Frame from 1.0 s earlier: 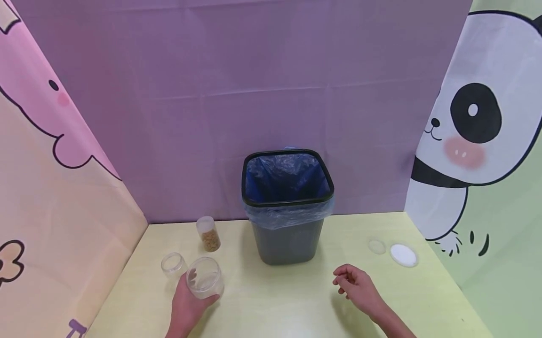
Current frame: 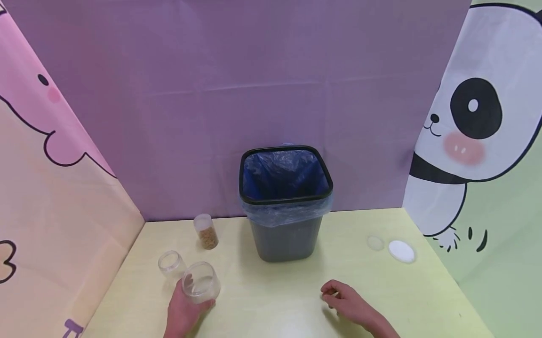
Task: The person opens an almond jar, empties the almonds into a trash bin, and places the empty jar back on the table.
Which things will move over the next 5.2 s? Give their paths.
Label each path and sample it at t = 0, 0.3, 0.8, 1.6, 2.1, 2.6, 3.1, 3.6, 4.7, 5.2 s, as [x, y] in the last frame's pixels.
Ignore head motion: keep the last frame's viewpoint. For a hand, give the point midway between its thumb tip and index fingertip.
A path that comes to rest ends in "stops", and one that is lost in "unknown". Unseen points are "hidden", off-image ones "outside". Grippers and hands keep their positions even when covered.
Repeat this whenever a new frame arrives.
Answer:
tall clear almond jar: [206, 233] [206, 233] [206, 233] [206, 233] [207, 232] [207, 233] [206, 231] [207, 229] [218, 246] [231, 271]
translucent almond jar lid: [202, 221] [202, 221] [202, 221] [202, 221] [203, 220] [202, 220] [202, 220] [202, 218] [214, 242] [232, 266]
brown almonds: [208, 239] [208, 239] [208, 239] [208, 239] [209, 239] [209, 236] [208, 235] [209, 233] [224, 250] [236, 269]
left hand: [197, 284] [196, 285] [181, 292] [195, 216] [194, 221] [202, 235] [205, 236] [205, 234] [218, 247] [230, 271]
right hand: [314, 291] [308, 290] [315, 277] [328, 198] [321, 179] [314, 179] [317, 180] [325, 182] [311, 254] [309, 270]

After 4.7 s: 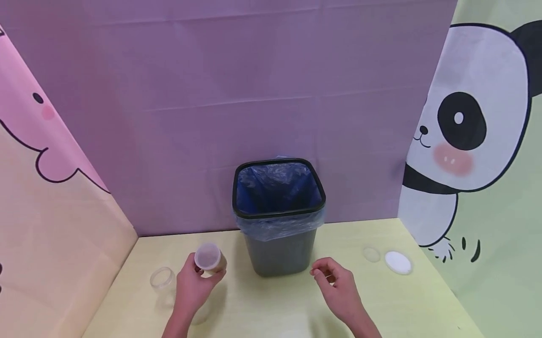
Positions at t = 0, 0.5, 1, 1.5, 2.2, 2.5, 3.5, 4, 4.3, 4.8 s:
tall clear almond jar: [212, 260] [225, 286] [252, 299] [268, 305] [276, 305] [271, 305] [267, 313] [266, 311] [266, 310] [260, 312]
translucent almond jar lid: [207, 255] [226, 280] [262, 292] [284, 299] [295, 299] [291, 300] [287, 306] [287, 305] [287, 303] [281, 305]
brown almonds: [218, 264] [230, 283] [243, 304] [258, 309] [266, 308] [263, 309] [258, 316] [257, 313] [257, 313] [250, 317]
left hand: [211, 261] [223, 286] [244, 300] [253, 305] [264, 304] [259, 306] [254, 312] [253, 311] [254, 311] [248, 314]
right hand: [305, 266] [303, 283] [300, 280] [286, 285] [284, 295] [278, 297] [281, 297] [275, 301] [280, 289] [271, 302]

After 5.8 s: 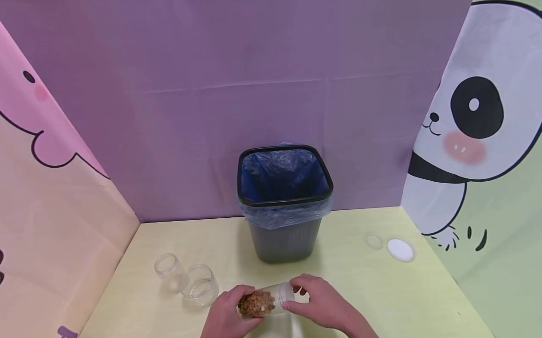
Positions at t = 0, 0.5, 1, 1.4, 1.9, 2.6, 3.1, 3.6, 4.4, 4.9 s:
tall clear almond jar: [265, 300] [268, 300] [273, 301] [271, 300] [276, 301] [273, 302] [271, 306] stops
translucent almond jar lid: [287, 296] [289, 294] [295, 296] [293, 294] [296, 297] [295, 298] [310, 290] [328, 281] [350, 253] [357, 232]
brown almonds: [256, 303] [258, 303] [264, 304] [262, 304] [266, 304] [264, 306] [261, 310] stops
right hand: [278, 293] [280, 286] [290, 296] [283, 289] [298, 293] [285, 293] [298, 286] [315, 278] [339, 250] [344, 231]

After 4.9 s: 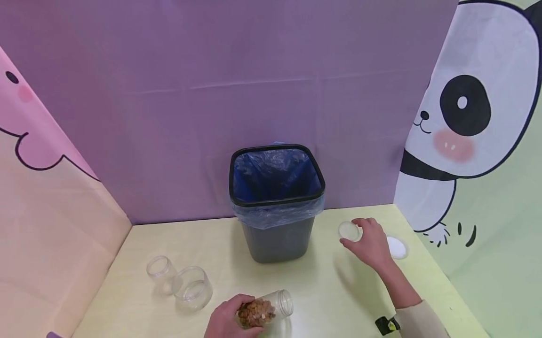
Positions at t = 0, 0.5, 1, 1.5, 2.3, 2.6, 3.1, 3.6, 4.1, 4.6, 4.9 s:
tall clear almond jar: [264, 309] [262, 309] [263, 311] [264, 311] [262, 312] [263, 312] [264, 317] [259, 318] [253, 312] [239, 281] [236, 254]
brown almonds: [256, 313] [254, 314] [255, 315] [255, 315] [254, 317] [255, 316] [256, 321] [251, 323] [243, 316] [227, 283] [222, 256]
left hand: [253, 310] [250, 312] [251, 314] [252, 313] [251, 314] [252, 315] [251, 316] [246, 319] [240, 314] [223, 283] [218, 258]
right hand: [337, 230] [338, 220] [341, 219] [343, 225] [343, 228] [341, 218] [328, 184] [312, 172] stops

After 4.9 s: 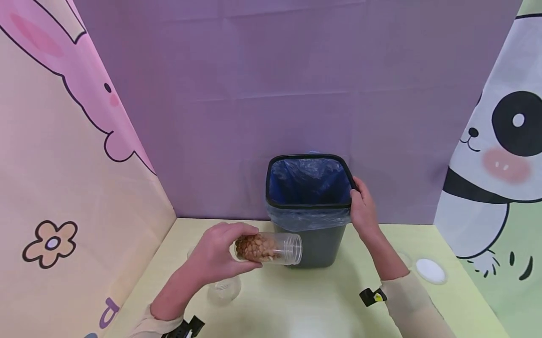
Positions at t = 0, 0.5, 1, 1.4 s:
tall clear almond jar: [268, 248] [265, 205] [262, 177] [265, 174]
brown almonds: [256, 248] [255, 206] [253, 179] [257, 175]
left hand: [252, 249] [249, 210] [247, 182] [249, 177]

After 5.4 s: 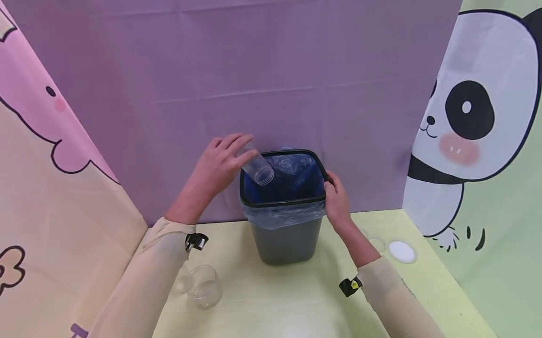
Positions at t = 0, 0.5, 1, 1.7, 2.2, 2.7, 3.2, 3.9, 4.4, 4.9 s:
tall clear almond jar: [257, 165] [236, 165] [223, 177] [205, 210] [212, 232] [223, 250] [232, 261] [248, 277] [245, 283] [242, 284]
left hand: [243, 155] [217, 161] [207, 179] [203, 212] [209, 235] [219, 252] [228, 263] [244, 274] [241, 279] [238, 283]
right hand: [317, 176] [327, 183] [335, 234] [322, 267] [318, 276] [313, 281] [311, 286] [307, 292] stops

